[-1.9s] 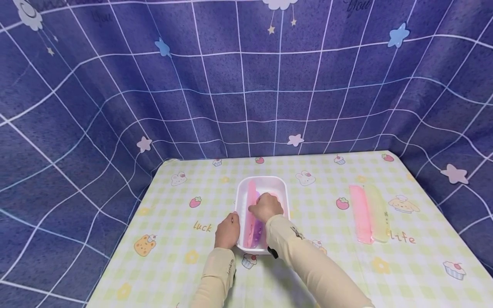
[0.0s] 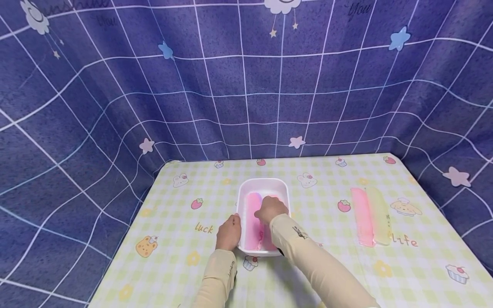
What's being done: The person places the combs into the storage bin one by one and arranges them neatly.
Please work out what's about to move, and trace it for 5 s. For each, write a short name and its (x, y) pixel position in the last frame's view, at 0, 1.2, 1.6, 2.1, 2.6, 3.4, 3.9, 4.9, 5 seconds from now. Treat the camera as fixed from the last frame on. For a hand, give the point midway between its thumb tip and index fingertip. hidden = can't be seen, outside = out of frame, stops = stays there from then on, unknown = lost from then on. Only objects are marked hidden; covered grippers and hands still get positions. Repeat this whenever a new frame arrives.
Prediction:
right hand: (255, 215) (257, 204) (260, 201) (266, 196) (277, 193) (292, 194) (301, 194) (324, 198) (325, 198)

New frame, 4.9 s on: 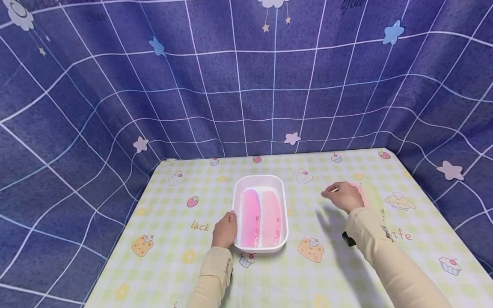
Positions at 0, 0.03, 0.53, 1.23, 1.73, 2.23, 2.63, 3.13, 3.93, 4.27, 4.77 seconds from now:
right hand: (320, 194) (320, 194) (333, 197) (356, 200) (367, 205) (373, 208) (373, 212) (374, 211) (373, 211) (375, 207) (376, 206)

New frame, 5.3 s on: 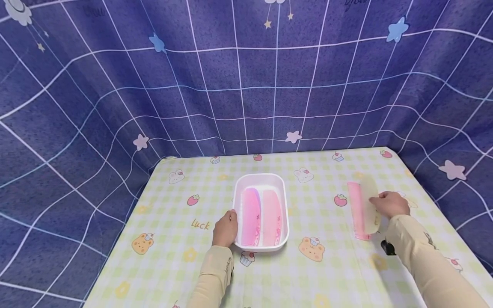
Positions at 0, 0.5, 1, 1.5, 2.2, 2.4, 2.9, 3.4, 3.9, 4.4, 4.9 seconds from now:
pale yellow comb: (371, 204) (364, 201) (357, 197) (350, 194) (334, 190) (329, 190) (321, 189) (310, 188) (299, 190) (289, 193) (282, 197)
right hand: (372, 200) (365, 194) (358, 192) (350, 188) (332, 184) (327, 183) (318, 183) (308, 182) (296, 183) (287, 187) (280, 190)

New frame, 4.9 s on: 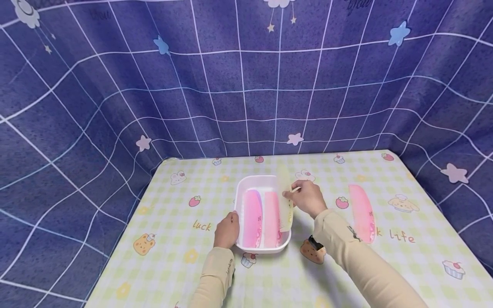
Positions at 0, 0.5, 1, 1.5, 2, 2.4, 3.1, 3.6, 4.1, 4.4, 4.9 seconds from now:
pale yellow comb: (284, 198) (279, 203) (276, 207) (273, 212) (271, 216) (270, 217) stops
right hand: (282, 191) (276, 197) (273, 200) (270, 206) (267, 210) (266, 211) (267, 209) (267, 202) (271, 197) (279, 193) (292, 190)

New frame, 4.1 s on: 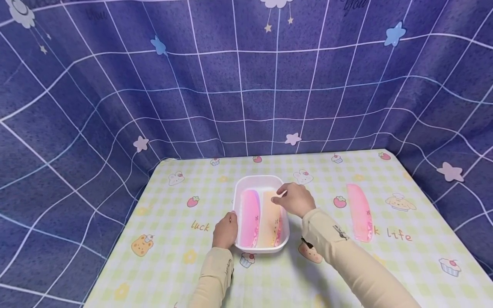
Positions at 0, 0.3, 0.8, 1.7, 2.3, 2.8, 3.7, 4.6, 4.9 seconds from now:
right hand: (270, 197) (277, 193) (290, 190) (311, 189) (328, 190) (340, 193) (353, 200) (355, 211) (355, 213)

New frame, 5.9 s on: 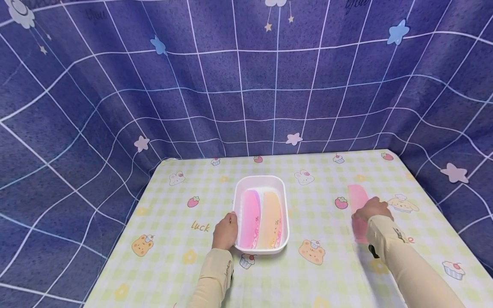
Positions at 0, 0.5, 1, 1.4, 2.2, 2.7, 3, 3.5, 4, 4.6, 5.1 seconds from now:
pink comb: (360, 213) (360, 213) (359, 212) (356, 211) (347, 203) (339, 200) (332, 197) (323, 196) (313, 195) (301, 195) (289, 198)
right hand: (361, 210) (358, 212) (358, 205) (353, 204) (344, 194) (335, 191) (328, 188) (318, 186) (309, 185) (297, 185) (286, 187)

